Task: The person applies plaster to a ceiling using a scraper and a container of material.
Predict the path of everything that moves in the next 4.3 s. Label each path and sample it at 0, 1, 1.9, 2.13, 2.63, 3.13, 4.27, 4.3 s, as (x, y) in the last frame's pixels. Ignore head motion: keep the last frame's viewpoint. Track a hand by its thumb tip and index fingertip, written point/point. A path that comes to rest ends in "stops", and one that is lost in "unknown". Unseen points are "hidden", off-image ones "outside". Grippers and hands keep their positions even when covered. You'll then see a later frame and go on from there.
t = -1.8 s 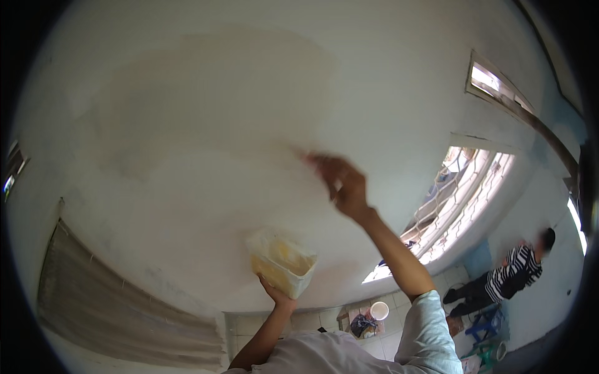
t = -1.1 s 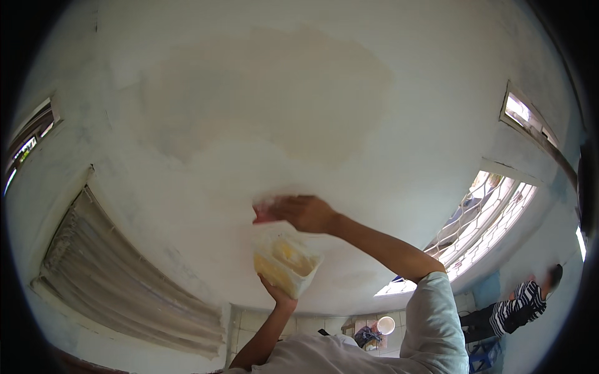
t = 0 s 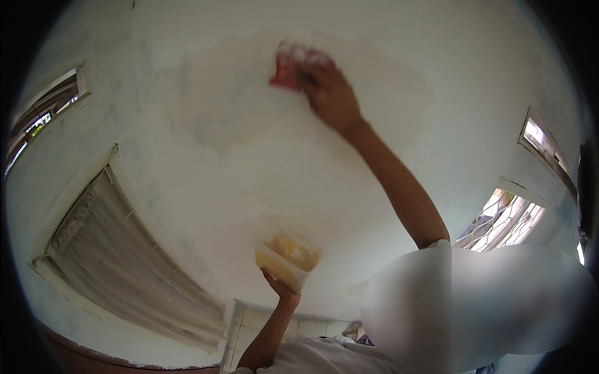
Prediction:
red plastic scraper: (295, 66) (297, 280) (297, 292) (300, 291) (303, 287) (320, 268) (291, 288) (291, 287)
translucent plastic tub of plaster: (287, 261) (274, 291) (284, 289) (287, 287) (288, 286) (286, 295) hidden hidden
left hand: (261, 270)/(275, 256) (254, 296)/(266, 284) (256, 294)/(277, 288) (260, 291)/(283, 289) (262, 290)/(282, 282) (259, 291)/(286, 285) unknown
right hand: (310, 89)/(298, 75) (308, 287)/(306, 277) (307, 303)/(303, 292) (309, 302)/(305, 291) (317, 300)/(314, 291) (333, 267)/(337, 261) (296, 283)/(291, 277) (296, 283)/(291, 276)

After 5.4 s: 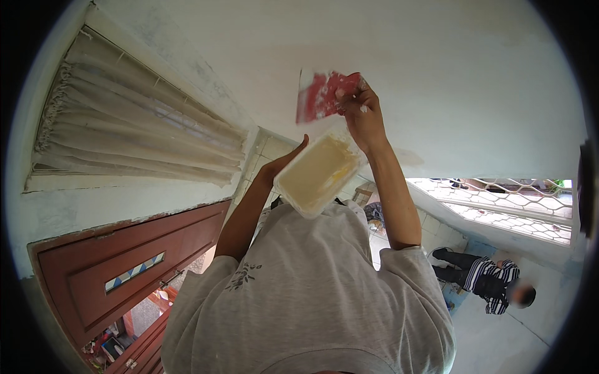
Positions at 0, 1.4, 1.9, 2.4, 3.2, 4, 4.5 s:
red plastic scraper: (323, 95) (318, 148) (318, 152) (337, 137) hidden hidden (526, 54)
translucent plastic tub of plaster: hidden (312, 139) (310, 140) (300, 132) (356, 117) (347, 125) (346, 129)
right hand: (340, 91)/(340, 82) (332, 141)/(330, 138) (331, 143)/(328, 140) (350, 134)/(342, 124) unknown

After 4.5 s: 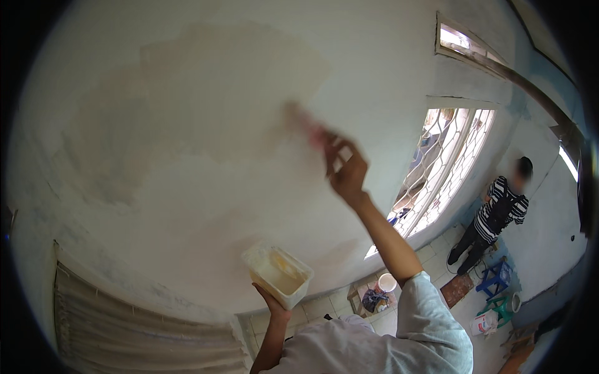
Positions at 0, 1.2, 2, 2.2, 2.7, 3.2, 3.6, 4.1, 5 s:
red plastic scraper: (307, 125) (252, 190) (265, 289) (266, 287) (290, 250) (316, 218) (294, 155) (209, 52) (216, 125)
translucent plastic tub of plaster: (279, 274) (275, 268) (262, 304) (264, 295) (272, 283) (293, 259) (271, 233) (258, 220) (261, 233)
left hand: (254, 286)/(269, 271) (249, 280)/(265, 266) (240, 321)/(246, 297) (242, 312)/(249, 291) (252, 289)/(267, 272) (270, 268)/(279, 253) (251, 250)/(253, 234) (238, 240)/(242, 224) (243, 250)/(248, 234)
right hand: (329, 149)/(327, 140) (271, 205)/(257, 198) (276, 292)/(273, 284) (274, 290)/(267, 284) (302, 241)/(300, 239) (325, 219)/(313, 220) (311, 151)/(300, 151) (234, 65)/(222, 52) (237, 136)/(225, 126)

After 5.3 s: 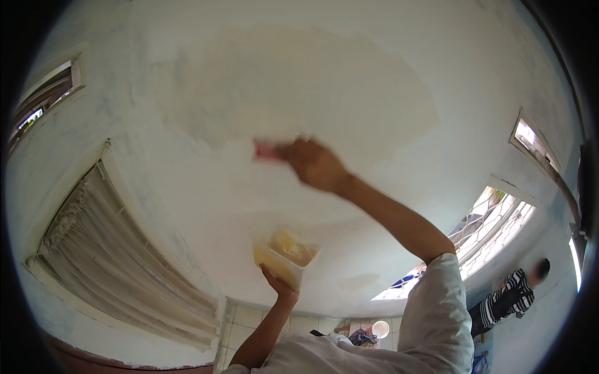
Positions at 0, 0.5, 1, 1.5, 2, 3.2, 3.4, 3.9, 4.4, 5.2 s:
red plastic scraper: (270, 151) (275, 178) (303, 39) (268, 149) (272, 185) (288, 41) (279, 161) (323, 26) (272, 198) (263, 113)
translucent plastic tub of plaster: (286, 255) (286, 253) (280, 255) (282, 257) (289, 254) (275, 261) (283, 260) (285, 260) (287, 267) (275, 269)
left hand: (260, 265)/(273, 252) (260, 262)/(275, 248) (255, 262)/(270, 248) (255, 264)/(270, 250) (262, 263)/(278, 250) (253, 271)/(265, 256) (257, 270)/(271, 256) (261, 269)/(275, 255) (261, 275)/(273, 262) (250, 279)/(262, 264)
right hand: (294, 159)/(281, 152) (291, 189)/(279, 179) (332, 63)/(319, 46) (296, 157)/(278, 149) (286, 199)/(275, 186) (314, 56)/(299, 45) (296, 176)/(283, 165) (349, 50)/(336, 36) (295, 202)/(281, 195) (294, 130)/(276, 118)

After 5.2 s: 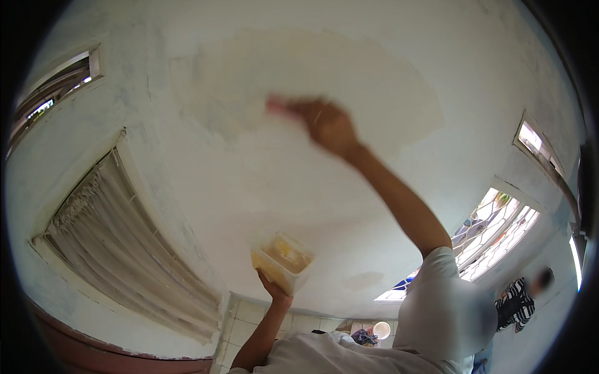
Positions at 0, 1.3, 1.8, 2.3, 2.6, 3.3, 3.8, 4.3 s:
red plastic scraper: (282, 106) (287, 188) (295, 127) (292, 226) (286, 269) (285, 278) (308, 264) (324, 269)
translucent plastic tub of plaster: (283, 262) (292, 264) (293, 261) (274, 271) (270, 283) (274, 287) (286, 287) (301, 283)
left hand: (257, 270)/(269, 256) (266, 270)/(280, 259) (268, 265)/(282, 254) (249, 278)/(262, 268) (244, 283)/(258, 271) (250, 288)/(265, 276) (257, 284)/(276, 273) (275, 277)/(293, 271)
right hand: (310, 123)/(293, 111) (308, 203)/(295, 197) (309, 144)/(303, 131) (308, 226)/(308, 221) (293, 271)/(296, 268) (289, 282)/(291, 280) (315, 275)/(316, 269) (339, 271)/(338, 265)

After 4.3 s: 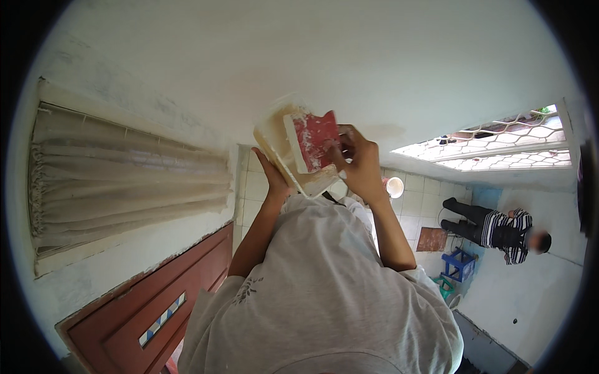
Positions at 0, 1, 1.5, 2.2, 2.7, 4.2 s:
red plastic scraper: (312, 141) hidden (338, 28) outside hidden hidden
translucent plastic tub of plaster: (290, 150) (358, 69) (349, 85) (341, 86) (335, 87) (334, 84)
left hand: (254, 149)/(279, 132) (321, 81)/(333, 63) (315, 96)/(330, 79) unknown

